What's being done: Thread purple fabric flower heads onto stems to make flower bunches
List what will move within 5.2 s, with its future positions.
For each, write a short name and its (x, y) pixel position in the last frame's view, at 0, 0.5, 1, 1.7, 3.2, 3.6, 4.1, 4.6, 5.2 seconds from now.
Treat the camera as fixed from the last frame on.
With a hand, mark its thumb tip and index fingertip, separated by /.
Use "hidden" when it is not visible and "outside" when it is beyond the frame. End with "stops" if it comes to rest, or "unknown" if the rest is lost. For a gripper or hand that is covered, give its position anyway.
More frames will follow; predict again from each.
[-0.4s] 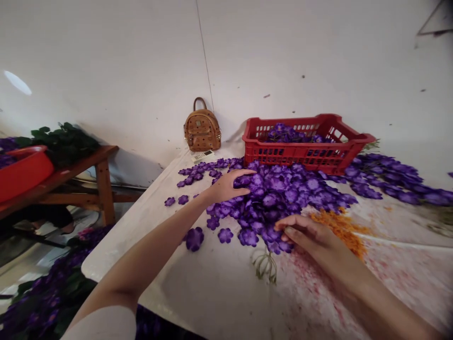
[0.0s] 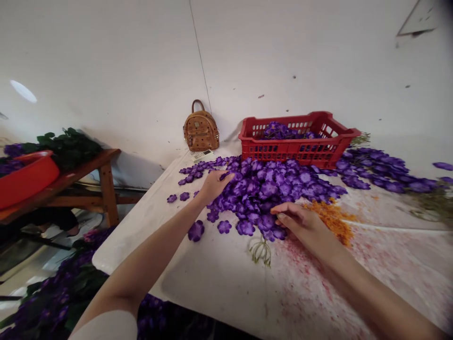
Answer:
purple fabric flower head: (226, 177) (254, 190) (254, 192) (248, 196) (267, 213) (270, 214) (279, 214) (275, 216) (277, 218)
left hand: (234, 174)/(228, 184) (260, 189)/(252, 195) (255, 188)/(250, 198) (246, 193)/(238, 202) (259, 214)/(255, 220) (248, 214)/(249, 208) (277, 217)/(280, 214) (271, 207)/(270, 212) (275, 215)/(272, 217)
right hand: (276, 214)/(272, 214) (271, 196)/(270, 195) (274, 200)/(280, 208) (276, 203)/(278, 209) (273, 212)/(278, 218) (276, 211)/(279, 219) (283, 207)/(285, 219) (279, 211)/(282, 217) (278, 212)/(283, 219)

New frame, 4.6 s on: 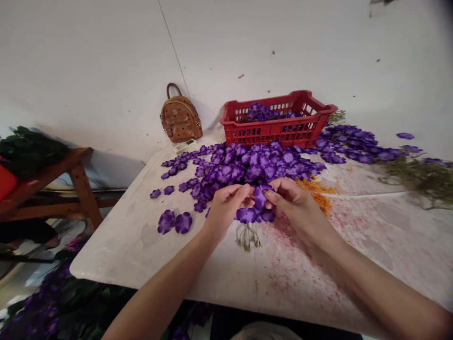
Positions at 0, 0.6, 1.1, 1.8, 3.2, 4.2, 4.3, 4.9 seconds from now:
green plastic stem sprig: (248, 236) (248, 236) (247, 240) (331, 245) (335, 259) stops
purple fabric flower head: (260, 196) (262, 201) (268, 199) (372, 203) (262, 287) stops
purple fabric flower head: hidden hidden hidden hidden (229, 204) (232, 204) (233, 204) (256, 238)
purple fabric flower head: hidden hidden hidden hidden hidden (251, 178) (256, 172) (275, 173)
left hand: (255, 188)/(255, 193) (260, 196)/(258, 198) (251, 250)/(267, 232) (324, 249)/(328, 229) (232, 205)/(231, 197) (231, 200)/(230, 203) (231, 201)/(231, 201) (252, 229)/(255, 230)
right hand: (263, 191)/(267, 197) (263, 192)/(268, 199) (269, 187)/(275, 195) (355, 178)/(368, 179) (265, 218)/(257, 214) (259, 173)/(262, 174) (262, 168)/(264, 170) (283, 170)/(288, 173)

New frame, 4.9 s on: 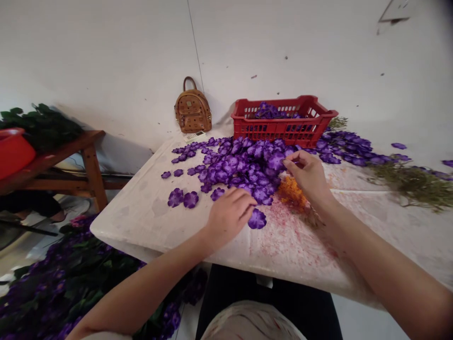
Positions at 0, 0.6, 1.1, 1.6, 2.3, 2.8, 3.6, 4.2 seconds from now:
purple fabric flower head: (276, 161) (261, 170) (247, 184) (252, 218) (245, 228) stops
purple fabric flower head: hidden hidden hidden hidden (224, 160) (234, 163) (252, 170) (262, 193)
left hand: (252, 205)/(255, 208) (257, 168)/(255, 171) (246, 182)/(241, 189) (260, 226)/(257, 220) (227, 162)/(225, 166) unknown
right hand: (284, 161)/(287, 164) (266, 170)/(271, 169) (270, 170)/(274, 174) (277, 170)/(274, 170) (278, 171)/(275, 174) (267, 170)/(267, 167) (266, 168)/(266, 174) (270, 193)/(269, 196)

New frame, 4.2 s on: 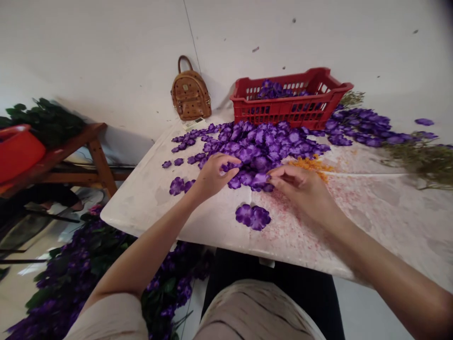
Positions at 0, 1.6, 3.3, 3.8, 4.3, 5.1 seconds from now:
purple fabric flower head: (261, 179) (251, 211) hidden hidden hidden hidden
left hand: (237, 168)/(241, 164) (224, 176)/(219, 166) unknown
right hand: (269, 178)/(268, 182) (277, 172)/(274, 179) unknown

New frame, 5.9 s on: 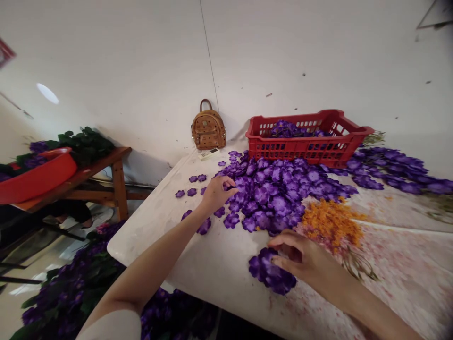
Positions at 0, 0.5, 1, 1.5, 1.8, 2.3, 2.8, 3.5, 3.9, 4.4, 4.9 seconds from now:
purple fabric flower head: hidden (232, 188) (269, 213) (282, 224) (285, 220) (287, 219) (277, 227) (270, 264) hidden hidden hidden
purple fabric flower head: hidden hidden hidden hidden (237, 179) (250, 186) (276, 223) (270, 261) (270, 261) (270, 261) hidden
purple fabric flower head: hidden hidden hidden hidden hidden hidden hidden (244, 167) (268, 193) (285, 227) (269, 259)
left hand: (236, 187)/(233, 186) (240, 190)/(239, 189) (264, 208)/(262, 208) (239, 181)/(238, 181) (235, 176)/(235, 177) (246, 185)/(243, 185) (268, 205)/(269, 198) (242, 166)/(241, 172) (272, 200)/(265, 187) (285, 215)/(278, 224) (239, 188)/(242, 179)
right hand: (275, 252)/(272, 251) (284, 231)/(279, 236) (284, 224)/(283, 216) (287, 224)/(289, 234) (291, 221)/(291, 232) (292, 221)/(287, 224) (284, 225)/(291, 238) (273, 251)/(287, 257) (285, 222)/(286, 215) (292, 219)/(299, 233) (269, 264)/(273, 258)

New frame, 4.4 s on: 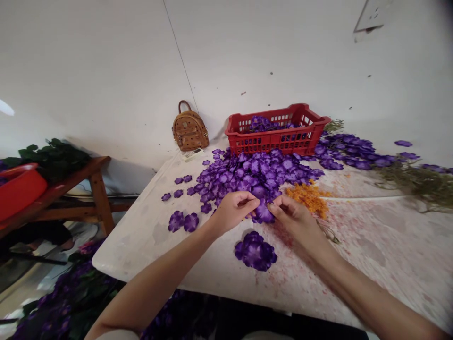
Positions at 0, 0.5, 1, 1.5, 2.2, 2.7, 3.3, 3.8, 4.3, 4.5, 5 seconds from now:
purple fabric flower head: (263, 212) (253, 243) (254, 246) (254, 246) (254, 246) hidden hidden hidden hidden hidden hidden
purple fabric flower head: hidden hidden hidden hidden (224, 149) (249, 231) (252, 245) stops
left hand: (262, 201)/(257, 211) (224, 184)/(225, 175) (217, 170)/(220, 169) (233, 176)/(227, 159) (223, 153)/(227, 157) (245, 233)/(253, 233) (228, 163)/(231, 165) (267, 159)/(260, 156) (264, 163)/(259, 158) (263, 160)/(262, 160) (253, 150)/(254, 152)
right hand: (269, 204)/(276, 215) (254, 247)/(257, 241) (257, 228)/(262, 237) (259, 225)/(266, 237) (262, 222)/(263, 230) (269, 238)/(244, 238) (256, 187)/(245, 189) (248, 200)/(240, 205) (279, 167)/(276, 165) (273, 167)/(272, 167) (273, 164)/(273, 164)

